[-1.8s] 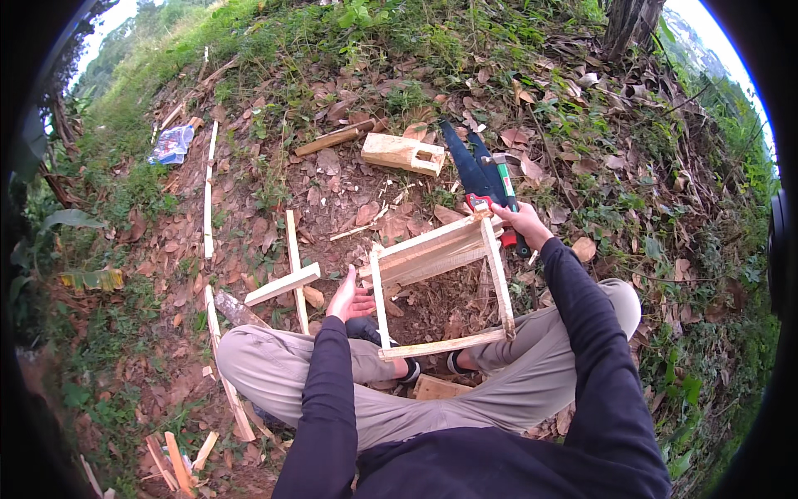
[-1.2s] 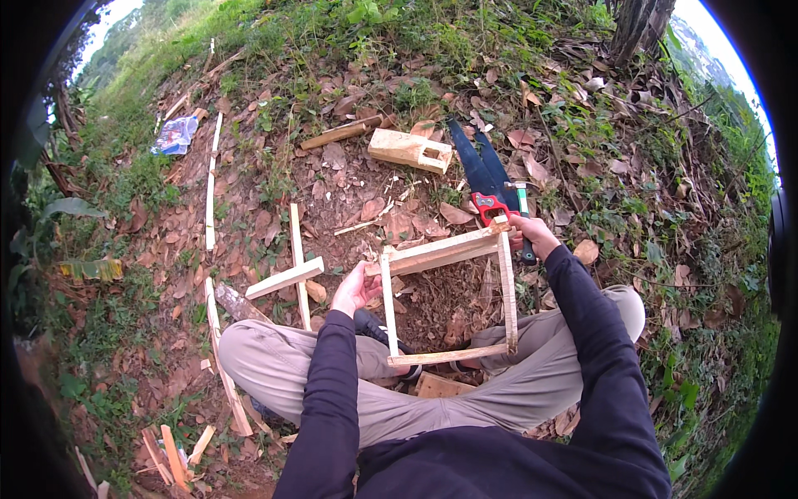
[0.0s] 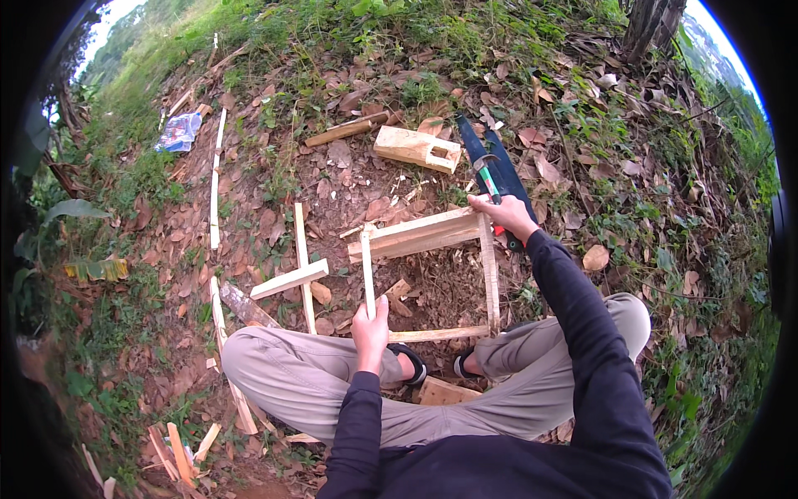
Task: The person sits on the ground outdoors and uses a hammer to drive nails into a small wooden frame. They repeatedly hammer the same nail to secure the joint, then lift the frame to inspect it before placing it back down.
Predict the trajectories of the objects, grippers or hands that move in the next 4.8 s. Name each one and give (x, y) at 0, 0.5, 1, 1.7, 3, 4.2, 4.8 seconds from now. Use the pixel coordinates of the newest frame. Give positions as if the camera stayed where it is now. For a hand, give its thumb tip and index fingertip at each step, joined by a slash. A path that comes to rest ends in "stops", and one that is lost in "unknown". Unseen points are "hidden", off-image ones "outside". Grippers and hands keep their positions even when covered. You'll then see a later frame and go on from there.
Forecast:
small slatted wooden frame: (424, 249) (420, 238) (425, 209) (416, 227) (409, 248) stops
green-handled claw hammer: (494, 193) (489, 180) (507, 173) (571, 176) (588, 233) (576, 243) (576, 243)
left hand: (385, 297)/(381, 314) (385, 295)/(364, 290) (442, 267)/(430, 260) (393, 163)/(391, 176) (388, 272)/(386, 273) (210, 321)/(211, 310) (326, 292)/(330, 291)
right hand: (472, 199)/(497, 218) (468, 190)/(495, 210) (495, 175)/(513, 195) (556, 185)/(567, 203) (597, 248)/(603, 240) (607, 235)/(618, 233) (497, 278)/(504, 270)

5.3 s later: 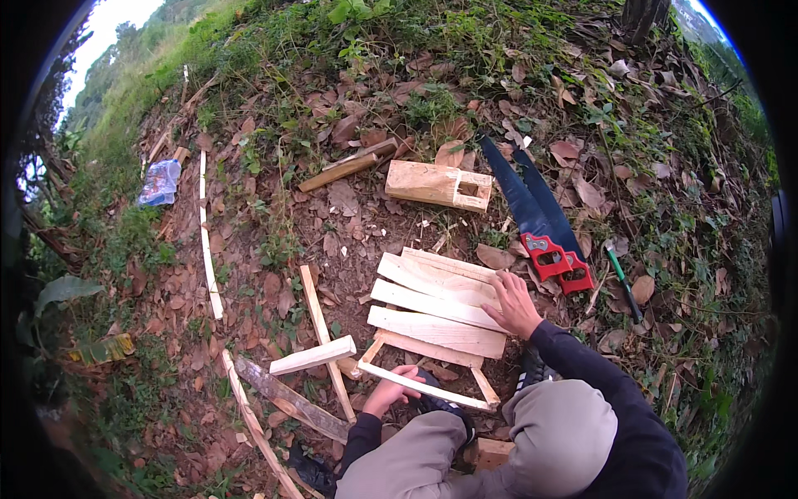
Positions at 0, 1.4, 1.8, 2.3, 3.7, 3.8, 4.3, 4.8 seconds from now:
small slatted wooden frame: (434, 317) (429, 256) (445, 240) (438, 229) (361, 246) (368, 243) stops
red-handled hand saw: (522, 210) (522, 210) (522, 210) (522, 210) (534, 252) (522, 259) (533, 264) (524, 242)
left hand: (414, 370)/(413, 368) (417, 274)/(420, 277) (452, 277)/(423, 264) (419, 262)/(407, 246) (370, 264)/(347, 252) (373, 256)/(354, 243) (367, 248)/(348, 238) (365, 251)/(351, 235)
right hand: (484, 307)/(492, 280) (503, 275)/(495, 250) (493, 253)/(490, 238) (539, 282)/(542, 273) (551, 328)/(553, 325) (540, 333)/(545, 325) (541, 337)/(549, 338) (441, 258)/(454, 235)

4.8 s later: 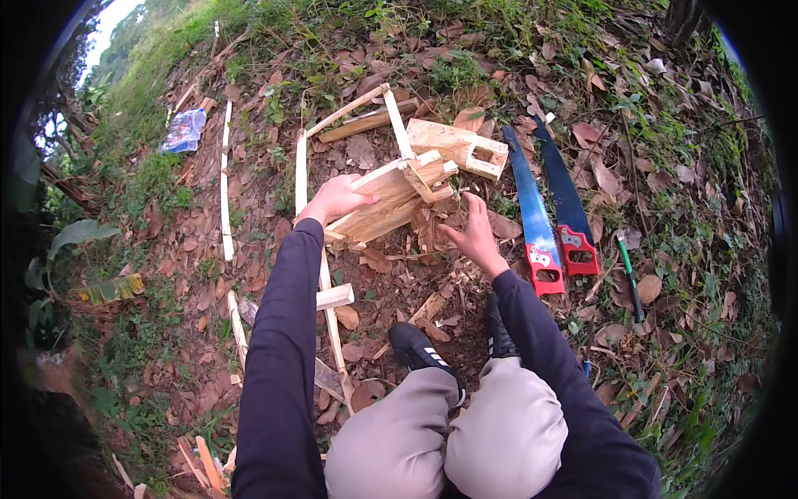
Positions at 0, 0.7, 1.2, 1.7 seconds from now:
right hand: (450, 217)/(465, 196) (436, 214)/(448, 210) (440, 206)/(444, 205) (344, 247)/(353, 237)

